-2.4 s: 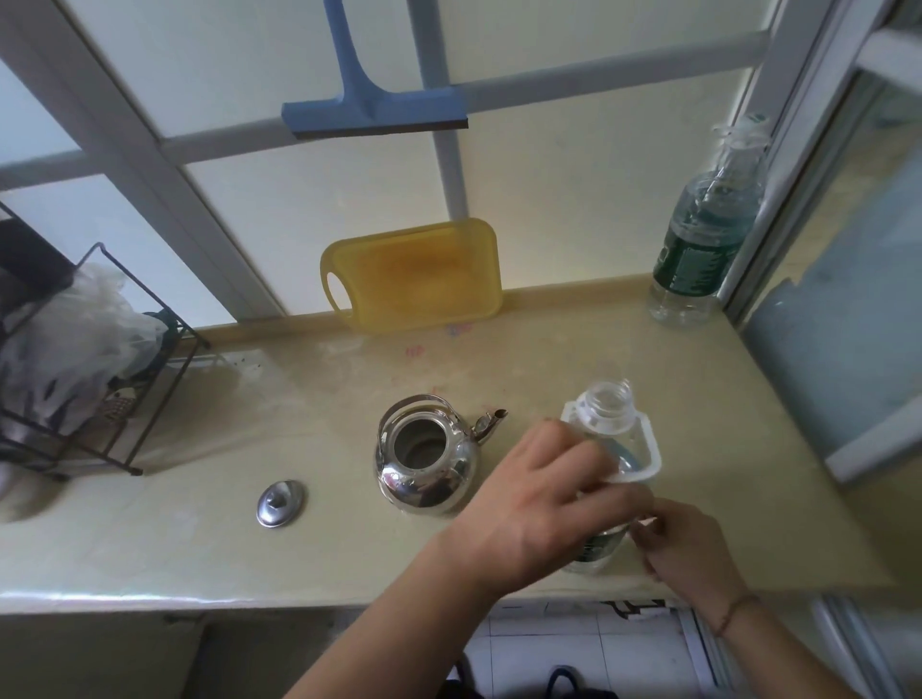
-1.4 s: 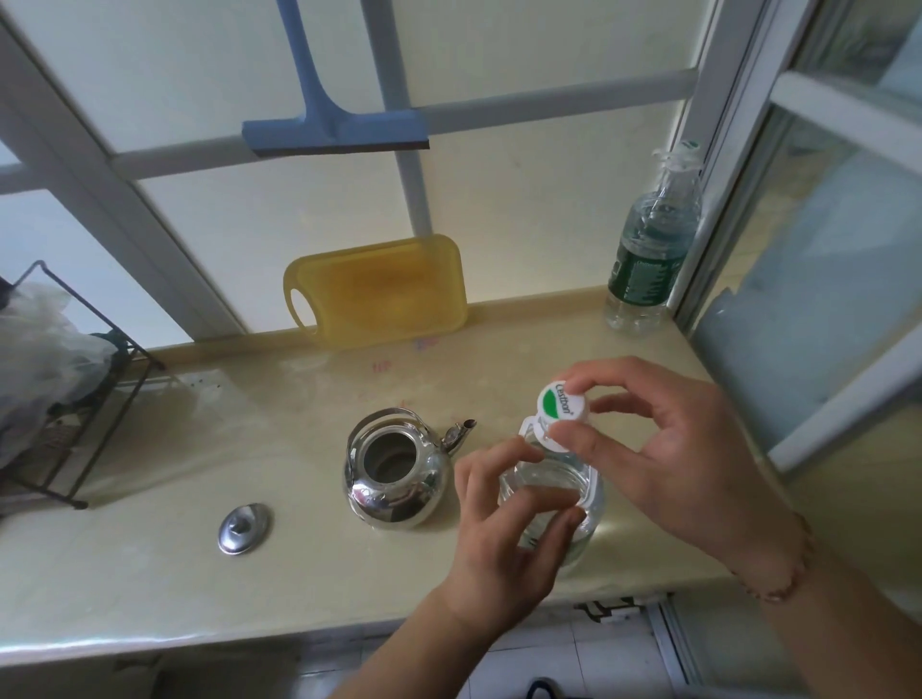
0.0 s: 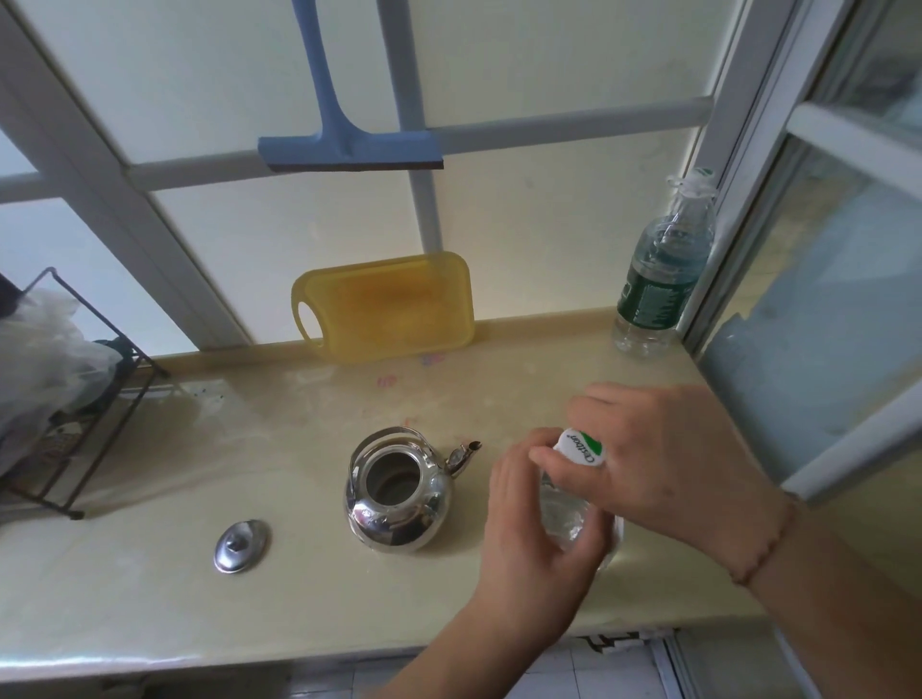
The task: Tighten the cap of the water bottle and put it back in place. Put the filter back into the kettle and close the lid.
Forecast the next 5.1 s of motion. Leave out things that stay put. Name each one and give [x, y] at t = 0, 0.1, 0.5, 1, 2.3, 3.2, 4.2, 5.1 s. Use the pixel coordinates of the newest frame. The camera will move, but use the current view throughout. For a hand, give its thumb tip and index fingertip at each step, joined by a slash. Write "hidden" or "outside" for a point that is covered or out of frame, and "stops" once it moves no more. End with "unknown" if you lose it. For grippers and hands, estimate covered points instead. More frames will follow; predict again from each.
clear water bottle with green label: [572, 512] [569, 506] [568, 509] [554, 507] [592, 478] [701, 298] hidden [520, 341]
white and green bottle cap: [581, 447] [577, 443] [577, 450] [565, 449] [567, 410] [718, 230] hidden hidden
round steel kettle lid: [241, 545] [241, 545] [241, 545] [241, 545] [241, 545] hidden [235, 536] [385, 464]
left hand: [606, 493]/[580, 435] [606, 499]/[578, 443] [602, 493]/[581, 440] [606, 506]/[567, 463] [591, 572]/[549, 493] [685, 376]/[652, 325] [251, 548]/[236, 526] [381, 481]/[379, 458]
right hand: [538, 444]/[609, 448] [539, 432]/[610, 450] [528, 451]/[582, 438] [545, 425]/[592, 456] [553, 547]/[616, 437] [660, 337]/[739, 278] [256, 522]/[251, 517] [397, 478]/[407, 453]

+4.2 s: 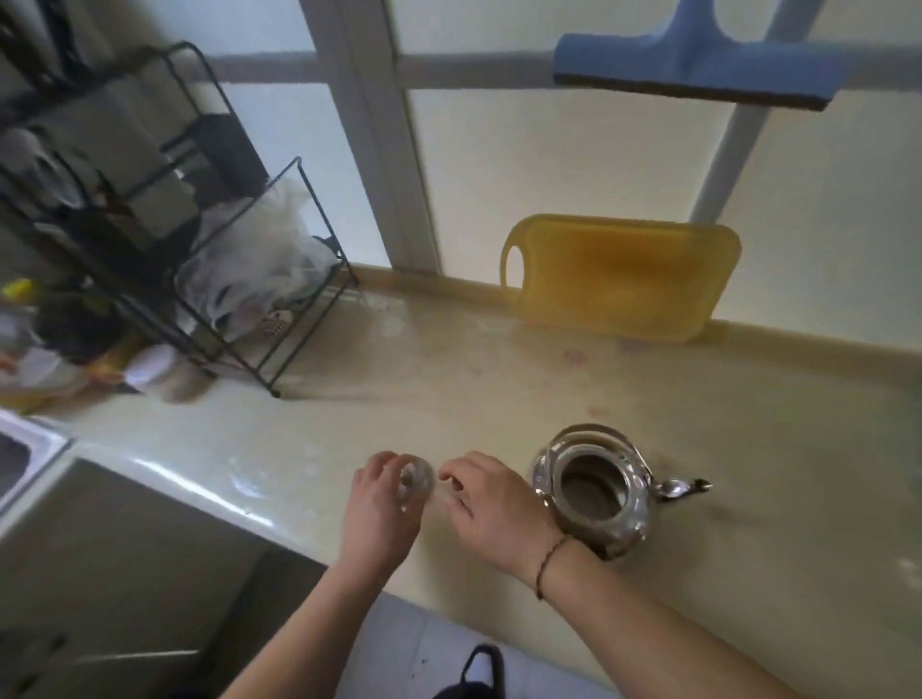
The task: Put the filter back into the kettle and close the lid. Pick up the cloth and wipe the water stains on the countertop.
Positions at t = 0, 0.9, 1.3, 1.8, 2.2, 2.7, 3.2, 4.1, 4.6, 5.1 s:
round steel kettle lid: [413, 480] [604, 478] [604, 484] [597, 481] [596, 482] [596, 485] [585, 392] [575, 373] stops
shiny steel kettle: [594, 494] [594, 494] [594, 494] [594, 494] [594, 494] [593, 503] [582, 408] [571, 393] stops
left hand: [422, 494]/[413, 468] [590, 493]/[597, 469] [594, 492]/[597, 479] [588, 486]/[585, 470] [580, 478]/[584, 451] [554, 481]/[566, 458] [550, 375]/[560, 356] [520, 390]/[526, 353] [222, 591]/[223, 563] outside
right hand: [449, 485]/[440, 475] [613, 500]/[626, 471] [612, 505]/[621, 482] [606, 508]/[618, 484] [626, 472]/[638, 445] [637, 453]/[631, 453] [624, 370]/[622, 371] [603, 375]/[608, 355] [227, 566]/[232, 547] outside

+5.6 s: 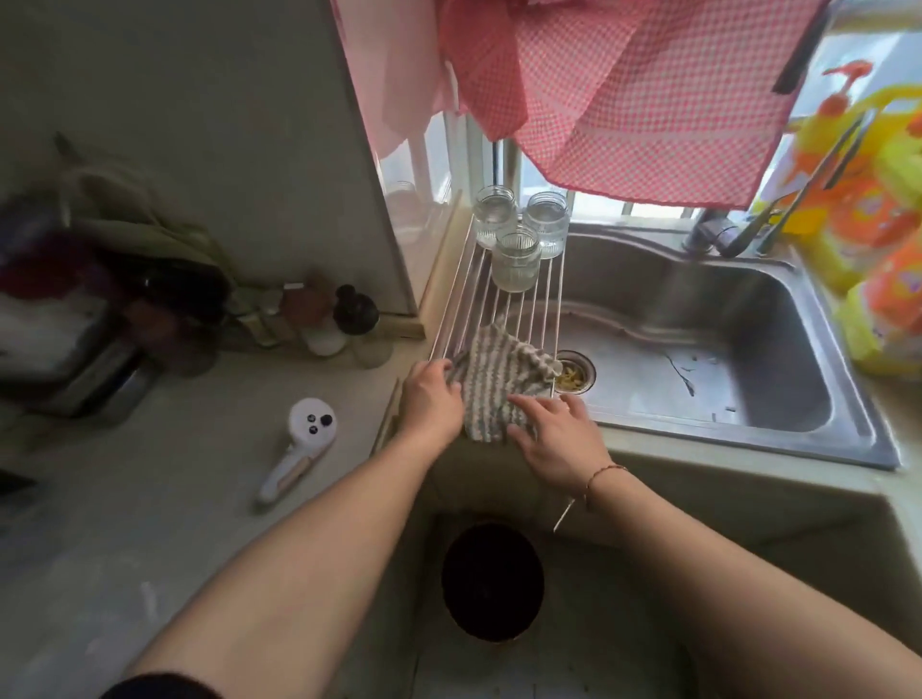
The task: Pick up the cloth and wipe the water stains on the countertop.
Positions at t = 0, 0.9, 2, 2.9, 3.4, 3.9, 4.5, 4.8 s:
grey and white striped cloth: [497, 380] [603, 454] hidden hidden outside hidden outside outside
left hand: [454, 381]/[446, 363] [518, 401]/[532, 373] unknown
right hand: [508, 420]/[511, 388] [712, 500]/[699, 474] unknown

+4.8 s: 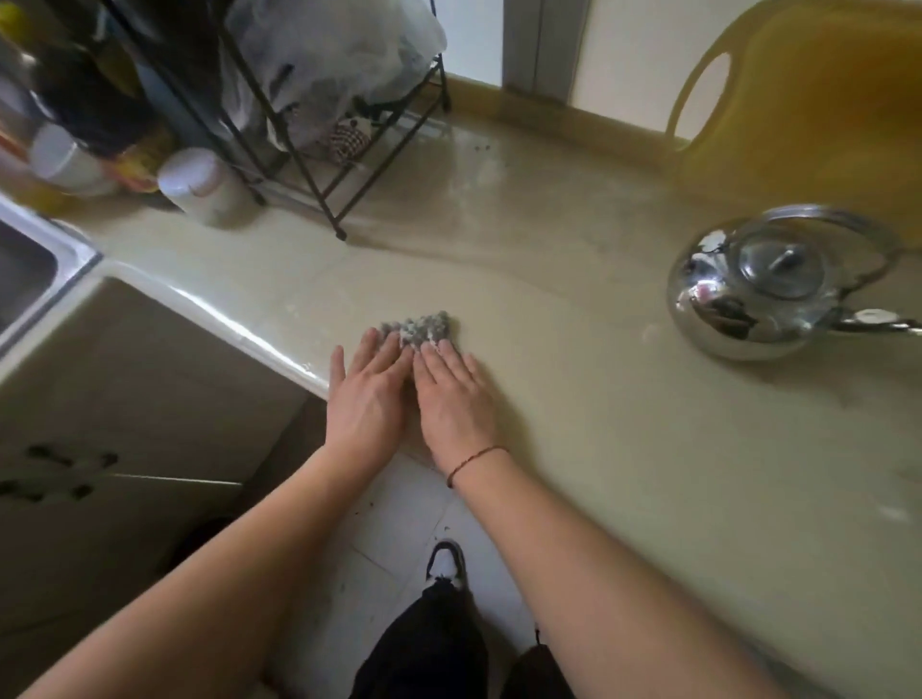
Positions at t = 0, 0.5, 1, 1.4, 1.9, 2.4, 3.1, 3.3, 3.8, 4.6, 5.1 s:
grey and white striped cloth: [415, 340] [818, 421] [826, 446] [754, 436] [580, 336] [770, 429] [581, 473] [449, 383] [452, 385] [49, 446] outside
left hand: [402, 377]/[410, 341] [809, 456]/[817, 412] [800, 490]/[789, 432] [512, 436]/[491, 395] [469, 417]/[432, 369] [472, 417]/[435, 373] [465, 430]/[428, 382] [445, 433]/[403, 386] [447, 424]/[434, 379] [53, 459]/[28, 462] outside
right hand: [428, 382]/[420, 352] [843, 475]/[814, 432] [836, 498]/[822, 469] [748, 456]/[733, 421] [587, 355]/[573, 324] [794, 457]/[768, 425] [579, 506]/[566, 464] [444, 408]/[434, 371] [477, 403]/[489, 393] [54, 437]/[30, 433] outside

